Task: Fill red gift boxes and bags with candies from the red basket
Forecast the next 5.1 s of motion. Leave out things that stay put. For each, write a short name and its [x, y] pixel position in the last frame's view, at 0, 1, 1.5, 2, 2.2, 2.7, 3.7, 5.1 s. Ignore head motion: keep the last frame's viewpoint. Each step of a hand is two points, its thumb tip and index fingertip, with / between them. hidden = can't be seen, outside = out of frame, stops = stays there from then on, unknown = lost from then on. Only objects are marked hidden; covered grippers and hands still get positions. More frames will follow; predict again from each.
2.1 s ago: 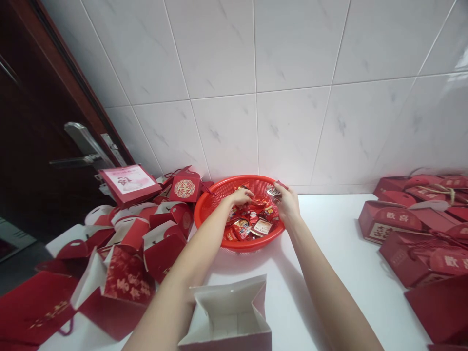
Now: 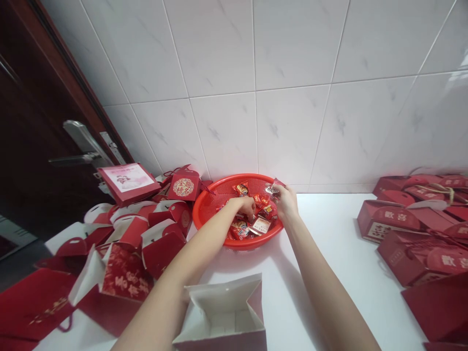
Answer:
handful of wrapped candies: [272, 190] [268, 187] [268, 186] [269, 187] [272, 189] [270, 187] [270, 188] [251, 199]
left hand: [254, 214]/[252, 212] [267, 180]/[264, 185] [257, 176]/[258, 183] [252, 212]/[250, 210] [257, 207]/[250, 206] [268, 186]/[267, 183] [257, 208]/[257, 206] [232, 205]/[226, 194]
right hand: [272, 186]/[275, 184] [269, 184]/[273, 183] [268, 183]/[269, 182] [268, 182]/[272, 183] [269, 183]/[273, 184] [267, 183]/[271, 183] [268, 184]/[273, 183] [240, 195]/[248, 193]

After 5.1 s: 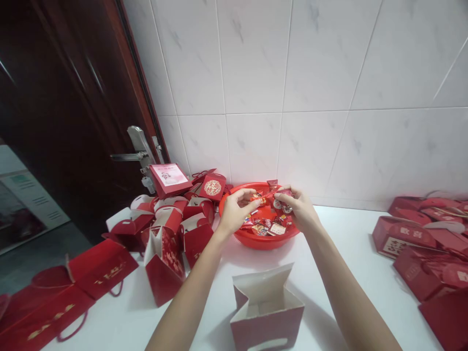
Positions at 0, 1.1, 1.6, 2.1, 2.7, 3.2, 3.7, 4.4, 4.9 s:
red gift bag with window: [267, 312] [267, 312] [267, 312] [267, 312] [267, 312] [274, 303] [269, 273] stops
handful of wrapped candies: [281, 199] [288, 197] [291, 202] [301, 219] [304, 242] [294, 249] [295, 241] [288, 242] [280, 237]
right hand: [273, 194]/[278, 194] [277, 195]/[287, 194] [281, 196]/[291, 195] [284, 215]/[297, 209] [282, 253]/[300, 249] [279, 261]/[287, 265] [287, 248]/[287, 251] [277, 251]/[276, 254] [277, 245]/[276, 249]

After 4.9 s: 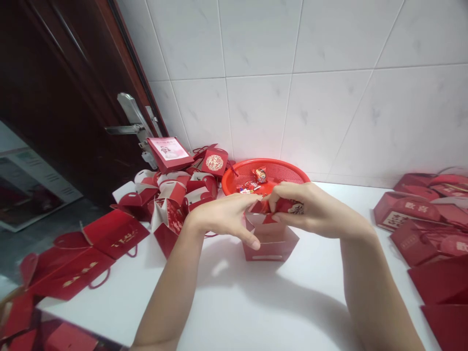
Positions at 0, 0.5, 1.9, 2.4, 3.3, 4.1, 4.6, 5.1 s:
red gift bag with window: [270, 239] [269, 238] [270, 236] [269, 237] [258, 208] [271, 211] [272, 212] [273, 204]
handful of wrapped candies: [284, 207] [283, 201] [293, 200] hidden hidden hidden hidden hidden
left hand: [264, 248]/[262, 217] [262, 246]/[267, 211] [262, 242]/[270, 213] [264, 241]/[274, 211] [246, 178]/[252, 175] [255, 176]/[255, 161] [257, 180]/[257, 168] [259, 172]/[260, 166]
right hand: [280, 214]/[280, 218] [283, 204]/[279, 212] [282, 202]/[276, 208] [271, 210]/[264, 215] [273, 176]/[267, 165] [287, 165]/[286, 162] [284, 166]/[281, 164] [288, 165]/[286, 165]

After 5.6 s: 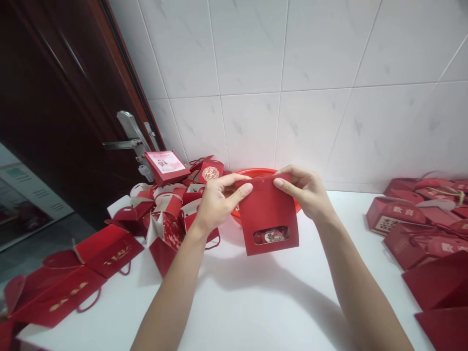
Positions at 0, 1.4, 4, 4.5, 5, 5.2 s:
red gift bag with window: [268, 215] [273, 230] outside hidden hidden hidden
red floral gift bag with gold characters: [164, 241] [164, 241] [164, 241] [164, 241] [161, 264] [160, 272]
left hand: [254, 185]/[253, 183] [263, 194]/[265, 193] outside [305, 250]/[312, 242] unknown
right hand: [274, 179]/[273, 182] [268, 188]/[268, 189] unknown

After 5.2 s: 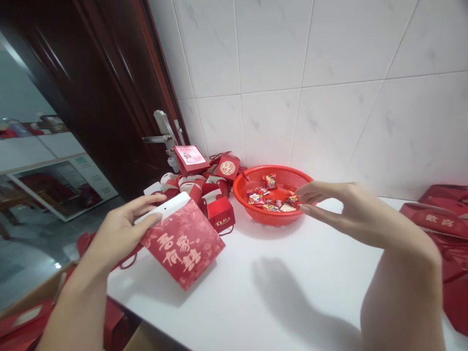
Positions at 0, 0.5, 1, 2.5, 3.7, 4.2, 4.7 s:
red floral gift bag with gold characters: [183, 241] [280, 230] [282, 230] [286, 238] stops
small bunch of wrapped candies: hidden hidden hidden [297, 197] [298, 193] [291, 192] [288, 192]
left hand: [167, 210]/[167, 201] [277, 209]/[285, 217] [285, 209]/[291, 211] [265, 220]/[273, 203] [290, 216]/[295, 216] [297, 183]/[289, 186] [295, 178]/[286, 181]
right hand: [301, 207]/[294, 204] [287, 215]/[285, 211] [295, 211]/[303, 212] [288, 219]/[291, 200] [296, 186]/[297, 184] [294, 184]/[297, 182] [288, 190]/[291, 182]

